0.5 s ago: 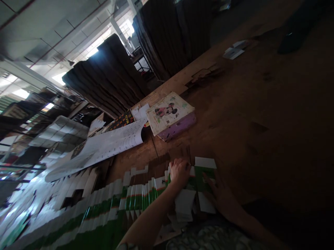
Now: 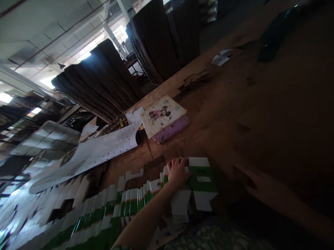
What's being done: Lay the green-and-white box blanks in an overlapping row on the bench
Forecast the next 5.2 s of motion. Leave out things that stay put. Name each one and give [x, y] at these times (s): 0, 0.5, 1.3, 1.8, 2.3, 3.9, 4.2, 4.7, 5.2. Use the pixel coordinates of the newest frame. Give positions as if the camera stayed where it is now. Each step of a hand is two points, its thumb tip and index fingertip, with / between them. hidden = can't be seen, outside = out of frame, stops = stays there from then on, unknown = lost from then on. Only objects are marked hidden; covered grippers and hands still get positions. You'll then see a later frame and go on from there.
green-and-white box blank: [201, 182] [184, 188] [182, 195] hidden hidden hidden hidden hidden hidden
green-and-white box blank: hidden hidden [201, 184] [203, 183] [186, 189] hidden hidden hidden hidden
green-and-white box blank: hidden hidden hidden hidden [230, 187] [185, 191] [181, 197] hidden hidden
green-and-white box blank: hidden hidden hidden hidden hidden [228, 189] [201, 187] [201, 189] [186, 185]
left hand: [192, 171]/[187, 158] [186, 167]/[186, 167] [191, 171]/[188, 161] [191, 167]/[187, 155] [186, 167]/[186, 168] [184, 169]/[186, 169] [184, 170]/[185, 172] [192, 177]/[190, 162] [183, 161]/[181, 157]
right hand: [243, 182]/[234, 165] [244, 171]/[243, 166] [202, 194]/[198, 178] [229, 185]/[216, 167] [238, 170]/[231, 167] [244, 168]/[241, 165] [200, 188]/[196, 177] [220, 188]/[212, 177] [191, 194]/[199, 211]

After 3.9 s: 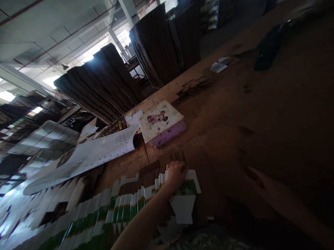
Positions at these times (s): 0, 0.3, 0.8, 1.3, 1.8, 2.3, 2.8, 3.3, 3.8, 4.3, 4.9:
green-and-white box blank: [185, 192] [182, 198] hidden hidden hidden hidden hidden hidden hidden hidden hidden
green-and-white box blank: [230, 192] [202, 189] [202, 191] [187, 186] [182, 195] [181, 200] hidden hidden hidden hidden hidden
green-and-white box blank: hidden hidden hidden hidden [208, 187] [200, 188] [192, 187] [182, 197] [179, 204] hidden hidden
green-and-white box blank: hidden hidden hidden hidden hidden hidden hidden [217, 190] [198, 191] [199, 187] [182, 189]
left hand: [186, 170]/[187, 170] [185, 171]/[187, 173] [193, 179]/[191, 164] [184, 162]/[183, 158] [183, 170]/[185, 171] [194, 178]/[190, 164] [184, 161]/[184, 157] [184, 171]/[185, 173] [188, 176]/[186, 169] [193, 192]/[192, 165] [182, 167]/[184, 169]
right hand: [247, 172]/[244, 169] [201, 190]/[197, 179] [221, 191]/[213, 179] [192, 195]/[199, 213] [209, 185]/[204, 175] [202, 193]/[198, 180] [197, 190]/[196, 195] [223, 179]/[215, 175] [195, 196]/[194, 180] [231, 189]/[221, 171] [227, 179]/[219, 176]

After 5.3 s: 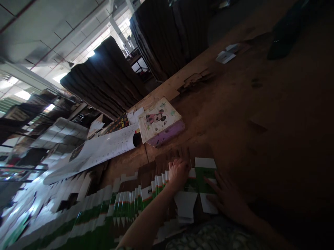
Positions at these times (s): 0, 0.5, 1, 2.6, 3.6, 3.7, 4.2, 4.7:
green-and-white box blank: [206, 183] [208, 183] [188, 184] hidden hidden hidden hidden hidden
green-and-white box blank: hidden hidden hidden hidden [206, 176] [206, 176] [191, 175] [187, 179]
left hand: [189, 167]/[190, 166] [199, 174]/[195, 156] [188, 163]/[188, 163] [188, 160]/[190, 160] [199, 168]/[196, 155] [199, 168]/[197, 154] [193, 157]/[192, 153] [193, 157]/[195, 157]
right hand: [207, 193]/[204, 178] [252, 188]/[242, 169] [252, 176]/[253, 167] unknown

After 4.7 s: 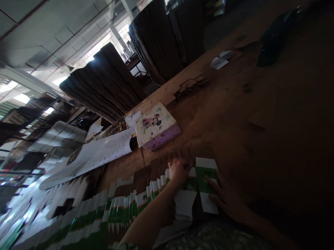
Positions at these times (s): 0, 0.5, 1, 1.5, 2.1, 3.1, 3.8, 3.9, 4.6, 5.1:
green-and-white box blank: [208, 184] [205, 184] [206, 179] [189, 190] [186, 195] hidden hidden hidden hidden hidden
green-and-white box blank: hidden hidden hidden [227, 184] [206, 185] [182, 195] hidden hidden hidden hidden
green-and-white box blank: hidden hidden hidden hidden hidden [205, 186] [202, 186] [202, 187] [184, 189] [180, 194]
green-and-white box blank: hidden hidden hidden hidden hidden hidden hidden hidden [231, 195] [201, 186]
left hand: [188, 166]/[191, 167] [197, 173]/[194, 160] [191, 160]/[189, 152] [190, 167]/[191, 168] [198, 175]/[196, 165] [186, 169]/[186, 165] [196, 177]/[191, 163] [195, 178]/[192, 162] [185, 167]/[186, 168] [188, 170]/[187, 167]
right hand: [207, 194]/[204, 178] [207, 194]/[204, 179] [214, 188]/[210, 184] [226, 182]/[219, 174] [209, 193]/[206, 176] [209, 195]/[207, 179] [218, 195]/[211, 182] [253, 196]/[241, 177] [242, 180]/[241, 173] [199, 193]/[198, 178]

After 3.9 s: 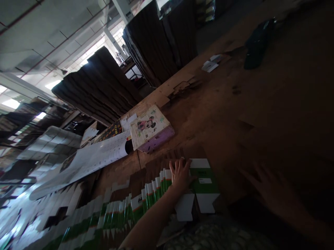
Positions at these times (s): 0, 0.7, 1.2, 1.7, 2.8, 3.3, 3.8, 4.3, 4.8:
green-and-white box blank: [203, 184] [185, 188] [182, 195] hidden hidden hidden hidden hidden hidden
green-and-white box blank: hidden [230, 188] [202, 184] [202, 185] [182, 196] hidden hidden hidden hidden
green-and-white box blank: hidden hidden hidden hidden [203, 187] [203, 187] [185, 189] [181, 196] hidden
left hand: [195, 177]/[190, 160] [184, 166]/[185, 168] [187, 169]/[186, 166] [193, 173]/[189, 158] [184, 169]/[185, 169] [195, 180]/[193, 164] [184, 169]/[184, 167] [183, 172]/[184, 171] [194, 182]/[190, 164]
right hand: [250, 186]/[237, 170] [239, 171]/[237, 166] [201, 191]/[198, 176] [246, 187]/[234, 168] [201, 194]/[199, 178] [259, 193]/[245, 172] [233, 184]/[236, 176] [201, 194]/[199, 178] [203, 195]/[201, 181]

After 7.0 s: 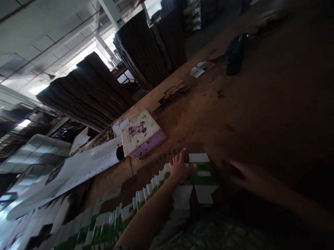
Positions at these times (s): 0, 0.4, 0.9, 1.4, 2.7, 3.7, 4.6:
green-and-white box blank: [201, 176] [186, 184] [182, 190] hidden hidden hidden hidden
green-and-white box blank: hidden hidden [201, 179] [201, 178] [183, 196] hidden hidden
green-and-white box blank: hidden hidden hidden hidden [200, 179] [186, 187] [182, 190]
left hand: [191, 162]/[185, 150] [186, 164]/[185, 162] [187, 167]/[186, 163] [193, 168]/[188, 156] [194, 172]/[189, 158] [185, 165]/[185, 165] [193, 166]/[191, 162]
right hand: [229, 176]/[220, 163] [236, 169]/[236, 162] [200, 188]/[198, 174] [237, 176]/[226, 162] [209, 183]/[203, 172] unknown

